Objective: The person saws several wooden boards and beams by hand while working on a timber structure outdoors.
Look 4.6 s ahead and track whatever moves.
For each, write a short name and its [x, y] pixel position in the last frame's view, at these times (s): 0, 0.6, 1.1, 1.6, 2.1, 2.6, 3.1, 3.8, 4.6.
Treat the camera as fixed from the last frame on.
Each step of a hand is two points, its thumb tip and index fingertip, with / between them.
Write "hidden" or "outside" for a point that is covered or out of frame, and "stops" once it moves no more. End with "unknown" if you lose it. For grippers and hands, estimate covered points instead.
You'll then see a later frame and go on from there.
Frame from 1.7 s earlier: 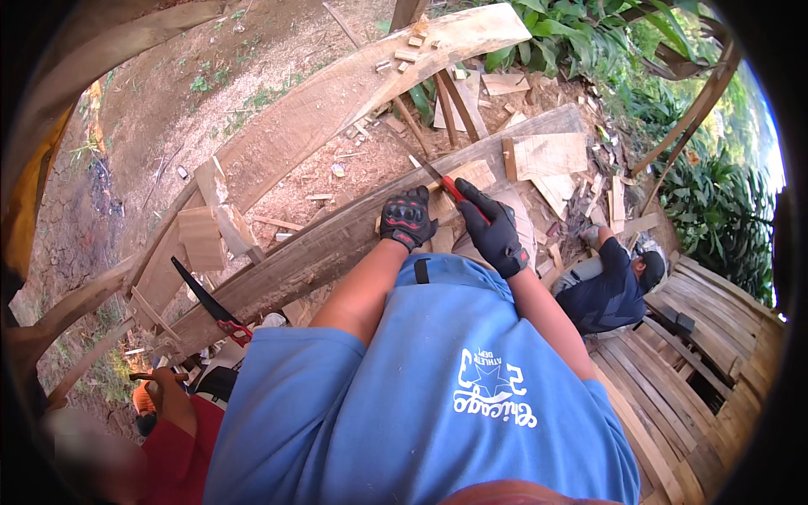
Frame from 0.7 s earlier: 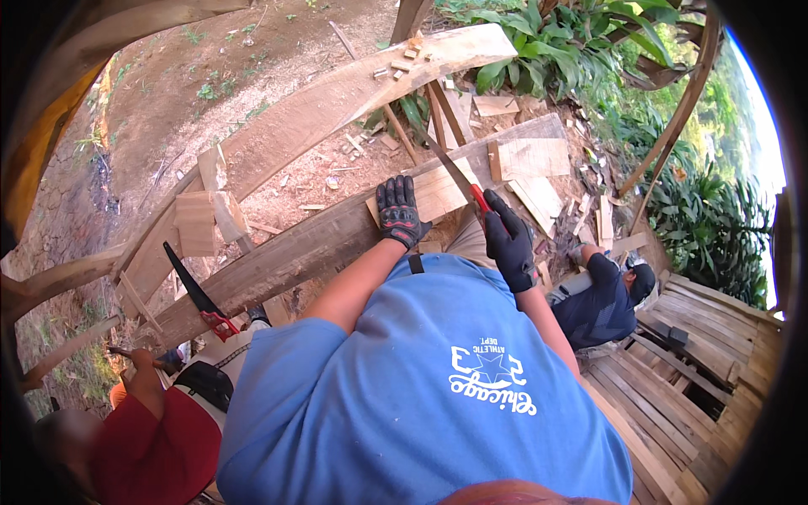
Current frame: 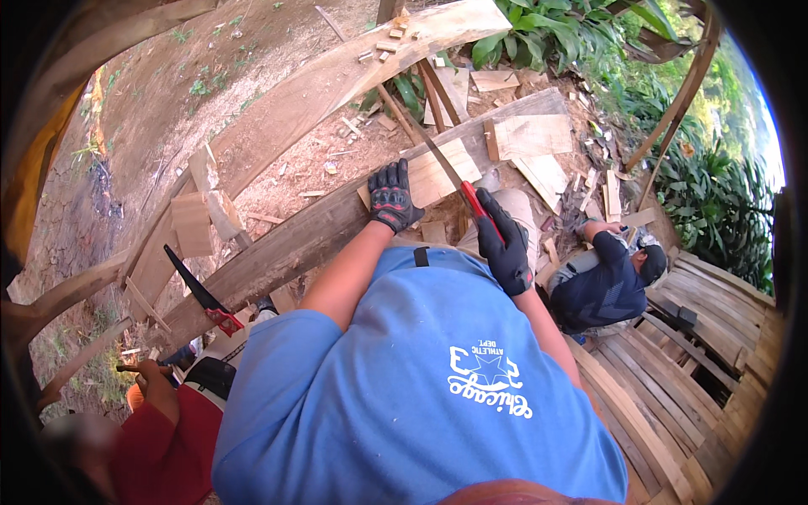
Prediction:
hand saw with red handle and curved blade: [456, 181] [436, 165] [443, 190] [444, 193] [446, 185] [444, 182] [452, 196] [447, 189] [457, 215]
short pale rectangular wooden block: [420, 178] [410, 167] [414, 157] [415, 154] [420, 169] [422, 169] [422, 170] [422, 166] [425, 173]
left hand: [422, 209]/[401, 160] [411, 198]/[394, 146] [411, 193]/[391, 138] [411, 189]/[393, 136] [422, 203]/[405, 152] [434, 202]/[405, 155] [436, 202]/[405, 152] [433, 195]/[407, 154] [435, 209]/[412, 154]
right hand: [480, 219]/[479, 196] [456, 204]/[457, 184] [464, 230]/[467, 208] [470, 235]/[473, 210] [475, 225]/[476, 201] [469, 217]/[470, 197] [479, 235]/[481, 214] [476, 233]/[478, 209] [483, 268]/[485, 240]

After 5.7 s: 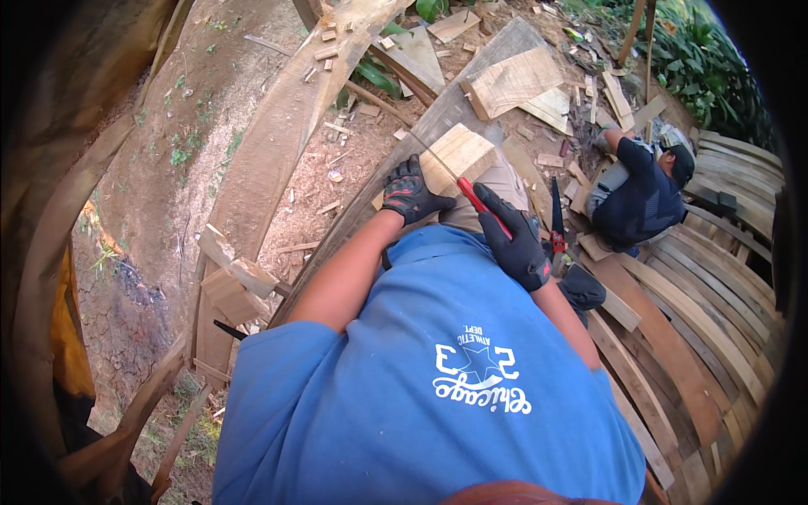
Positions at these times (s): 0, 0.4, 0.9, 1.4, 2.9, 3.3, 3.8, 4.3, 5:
hand saw with red handle and curved blade: [452, 174] [457, 180] [468, 198] [464, 186] [444, 166] [466, 189] [447, 158] [430, 149] [463, 179]
left hand: [452, 203]/[410, 155] [453, 202]/[413, 157] [452, 202]/[417, 157] [449, 198]/[408, 151] [450, 195]/[409, 150] [446, 195]/[405, 148] [440, 181]/[415, 146] [446, 184]/[422, 143] [449, 193]/[410, 148]
right hand: [485, 220]/[482, 191] [493, 221]/[488, 196] [507, 240]/[501, 212] [504, 237]/[498, 207] [478, 203]/[470, 177] [501, 229]/[494, 201] [485, 198]/[477, 171] [467, 180]/[459, 157] [505, 216]/[496, 191]

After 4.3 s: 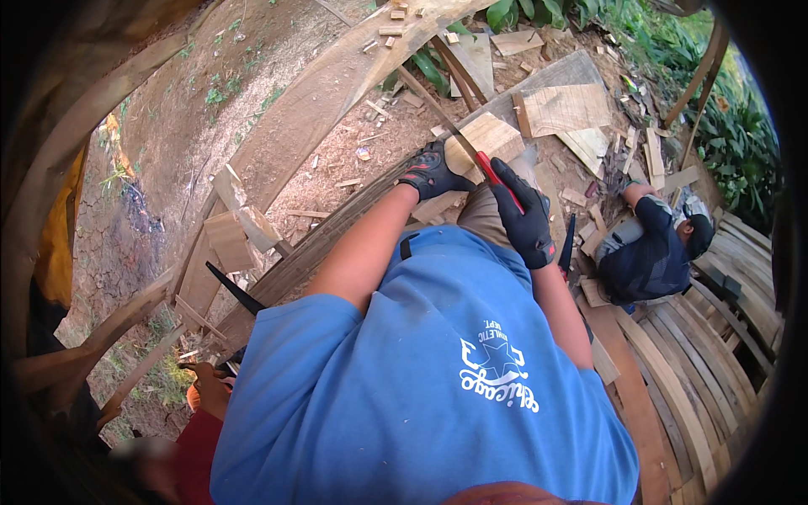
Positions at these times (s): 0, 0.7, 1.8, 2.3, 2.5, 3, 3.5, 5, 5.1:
hand saw with red handle and curved blade: [470, 148] [494, 186] [495, 135] [486, 140] [487, 142] [486, 144] [484, 146] [495, 193] [496, 192]
short pale rectangular wooden block: [462, 159] [464, 160] [464, 136] stops
left hand: [473, 187]/[460, 143] [474, 198]/[448, 144] [466, 116]/[451, 110] [460, 115]/[455, 118] [460, 115]/[454, 117] [458, 115]/[453, 116] [457, 114]/[452, 115] [462, 119]/[456, 117] [462, 119]/[455, 118]
right hand: [498, 188]/[496, 164] [525, 233]/[522, 206] [506, 172]/[509, 157] [504, 168]/[501, 155] [504, 173]/[501, 160] [498, 177]/[497, 165] [497, 179]/[495, 167] [506, 223]/[505, 210] [507, 218]/[505, 206]

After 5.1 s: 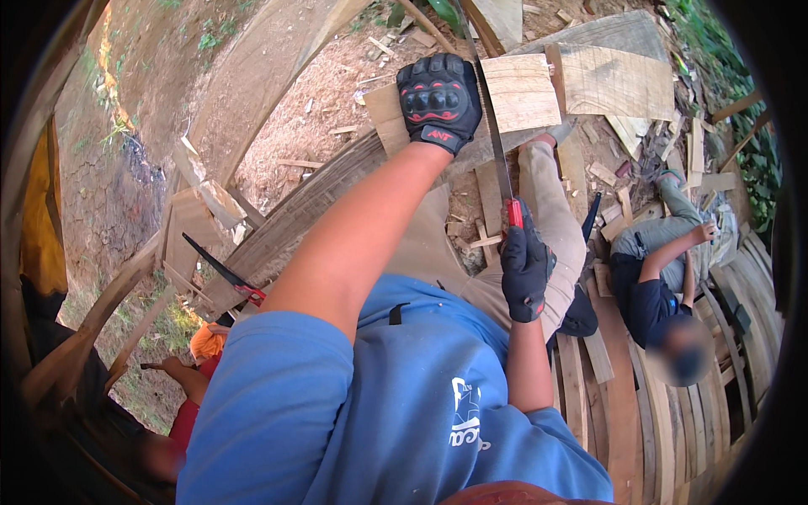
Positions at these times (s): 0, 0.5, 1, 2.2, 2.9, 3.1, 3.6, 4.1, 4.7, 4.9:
hand saw with red handle and curved blade: [504, 183] [509, 173] [498, 197] [501, 206] [493, 185] [483, 162] [486, 149] [483, 179] [495, 146] [489, 171]
short pale rectangular wooden block: [465, 102] [465, 103] [467, 104] [461, 100] [455, 97] stops
left hand: [467, 75]/[457, 72] [466, 72]/[458, 69] [462, 72]/[452, 69] [454, 71]/[441, 69] [453, 80]/[436, 72] [453, 91]/[436, 73] [453, 89]/[437, 69] [462, 103]/[448, 76] [453, 90]/[438, 71] [453, 87]/[437, 70]
right hand: [513, 223]/[514, 202] [518, 218]/[517, 199] [505, 241]/[510, 216] [510, 245]/[514, 219] [497, 237]/[503, 211] [486, 220]/[492, 194] [487, 206]/[488, 183] [486, 235]/[490, 214] [497, 205]/[500, 178] [492, 227]/[493, 206]

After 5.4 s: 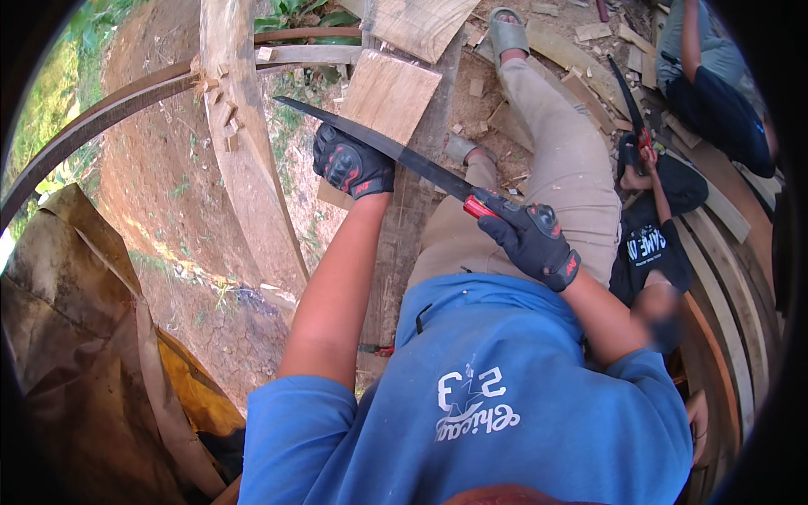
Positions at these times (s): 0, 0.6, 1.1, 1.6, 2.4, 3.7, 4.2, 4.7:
hand saw with red handle and curved blade: [444, 181] [301, 136] [338, 131] [351, 131] [449, 179] [346, 133] [386, 148] [450, 179]
left hand: [379, 130]/[352, 120] [353, 133]/[342, 134] [356, 130]/[346, 130] [360, 125]/[350, 128] [370, 123]/[349, 124] [358, 123]/[350, 128] [374, 122]/[356, 123] [367, 119]/[355, 123]
right hand: [483, 225]/[478, 198] [366, 183]/[358, 149] [382, 175]/[374, 147] [395, 175]/[385, 151] [485, 220]/[482, 193] [395, 177]/[382, 153] [437, 190]/[426, 163] [488, 223]/[483, 194]

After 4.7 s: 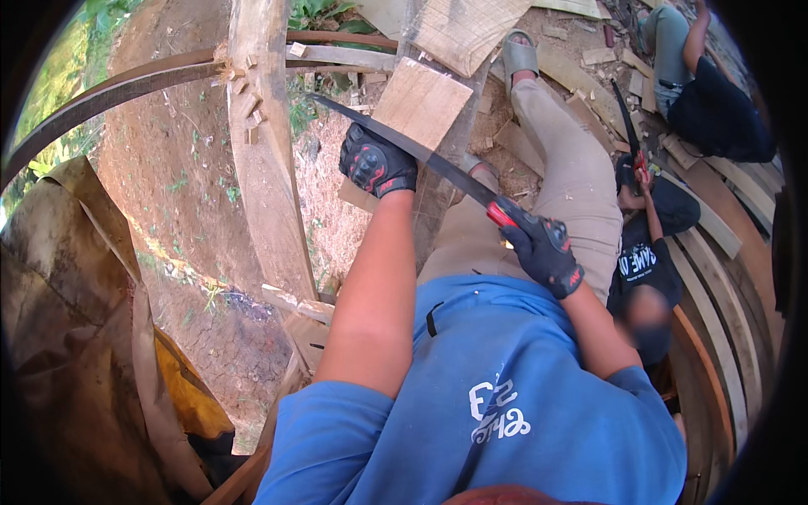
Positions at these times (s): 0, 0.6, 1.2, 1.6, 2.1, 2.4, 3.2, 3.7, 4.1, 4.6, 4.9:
hand saw with red handle and curved blade: [470, 186] [379, 131] [386, 136] [424, 153] [463, 185] [389, 137] [434, 165] [455, 177] [465, 190] [411, 150] [471, 186]
right hand: [504, 228]/[499, 201] [424, 176]/[413, 150] [431, 179]/[423, 156] [470, 199]/[463, 174] [497, 232]/[493, 203] [433, 183]/[425, 155] [471, 209]/[467, 185] [487, 221]/[484, 194] [494, 232]/[492, 204] [458, 204]/[456, 176] [498, 225]/[495, 200]

